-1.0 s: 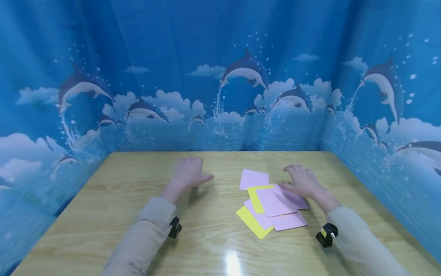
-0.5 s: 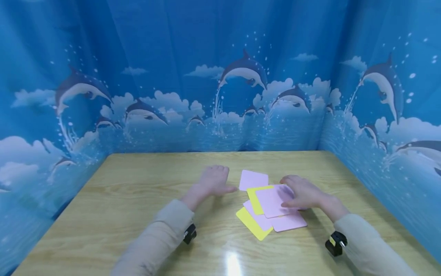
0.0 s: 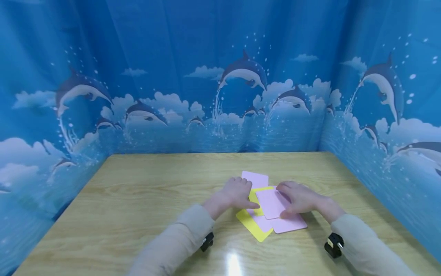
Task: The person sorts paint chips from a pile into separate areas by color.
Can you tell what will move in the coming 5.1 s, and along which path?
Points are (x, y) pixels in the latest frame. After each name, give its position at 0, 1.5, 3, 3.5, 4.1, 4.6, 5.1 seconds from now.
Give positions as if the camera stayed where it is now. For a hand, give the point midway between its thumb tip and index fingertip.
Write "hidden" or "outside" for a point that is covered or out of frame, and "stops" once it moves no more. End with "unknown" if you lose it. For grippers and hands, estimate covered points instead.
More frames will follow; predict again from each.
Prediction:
pink paint chip: (274, 203) (274, 202) (227, 189) (215, 185) (205, 183) (203, 190) (203, 189)
left hand: (253, 198) (264, 205) (222, 190) (210, 189) (200, 187) stops
right hand: (278, 202) (277, 204) (235, 191) (223, 186) (214, 184) (211, 192) (210, 190)

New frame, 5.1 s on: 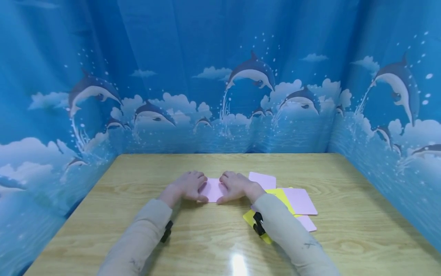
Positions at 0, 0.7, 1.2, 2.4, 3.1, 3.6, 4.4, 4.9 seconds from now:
yellow paint chip: (281, 198) (281, 198) (281, 198) (277, 204) (275, 205) (275, 203) (273, 198) (260, 197)
left hand: (207, 189) (220, 192) (235, 193) (265, 208) (265, 207) (265, 207) (263, 205) (249, 202)
right hand: (217, 191) (237, 184) (257, 188) (276, 203) (275, 203) (276, 204) (273, 203) (264, 201)

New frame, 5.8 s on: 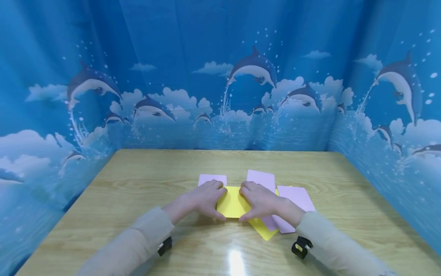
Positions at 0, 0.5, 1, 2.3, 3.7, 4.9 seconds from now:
yellow paint chip: (233, 202) (224, 209) (215, 217) (208, 220) (202, 222) (202, 222)
left hand: (224, 207) (215, 216) (206, 223) (199, 222) (218, 203) (263, 190)
right hand: (240, 208) (232, 216) (222, 223) (215, 225) (246, 207) (301, 196)

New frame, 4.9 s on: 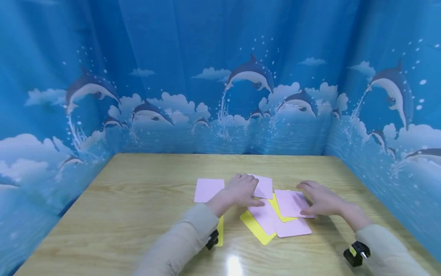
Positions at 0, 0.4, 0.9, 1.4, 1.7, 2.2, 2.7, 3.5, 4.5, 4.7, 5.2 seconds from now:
pink paint chip: (293, 204) (291, 204) (292, 204) (291, 206) (291, 205) (291, 206) (290, 207) (271, 194) (231, 188) (224, 187) (211, 187)
left hand: (260, 193) (276, 199) (283, 202) (284, 209) (282, 209) (284, 209) (284, 209) (264, 196) (226, 189) (219, 190) (206, 190)
right hand: (298, 199) (298, 204) (296, 206) (295, 207) (295, 207) (294, 207) (294, 207) (276, 198) (237, 190) (231, 189) (217, 190)

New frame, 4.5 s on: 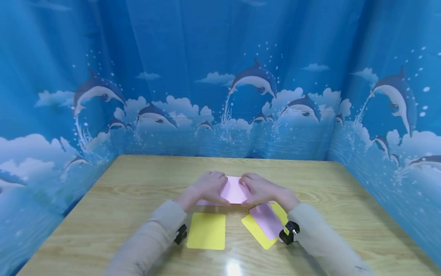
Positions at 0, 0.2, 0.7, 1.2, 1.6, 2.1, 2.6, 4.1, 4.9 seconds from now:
pink paint chip: (234, 190) (226, 189) (212, 189) (209, 192) (211, 193) (216, 190) stops
left hand: (228, 192) (222, 193) (209, 192) (205, 194) (204, 195) (209, 189) (221, 186) (253, 198) (256, 194)
right hand: (240, 193) (233, 192) (220, 192) (215, 196) (214, 196) (221, 189) (243, 186) (261, 192) (260, 193)

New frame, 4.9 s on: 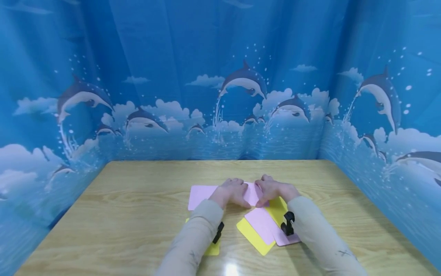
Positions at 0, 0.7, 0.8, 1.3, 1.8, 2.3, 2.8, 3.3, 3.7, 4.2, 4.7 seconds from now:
pink paint chip: (252, 193) (253, 193) (253, 193) (252, 194) (252, 191) (245, 189) (231, 189) (219, 191) (212, 192) (207, 195) (206, 197)
left hand: (249, 196) (251, 196) (251, 196) (251, 196) (250, 195) (241, 192) (226, 194) (215, 197) (208, 198) (205, 198) (202, 199)
right hand: (254, 195) (255, 194) (255, 194) (254, 196) (254, 193) (248, 193) (235, 192) (223, 193) (215, 194) (211, 196) (209, 199)

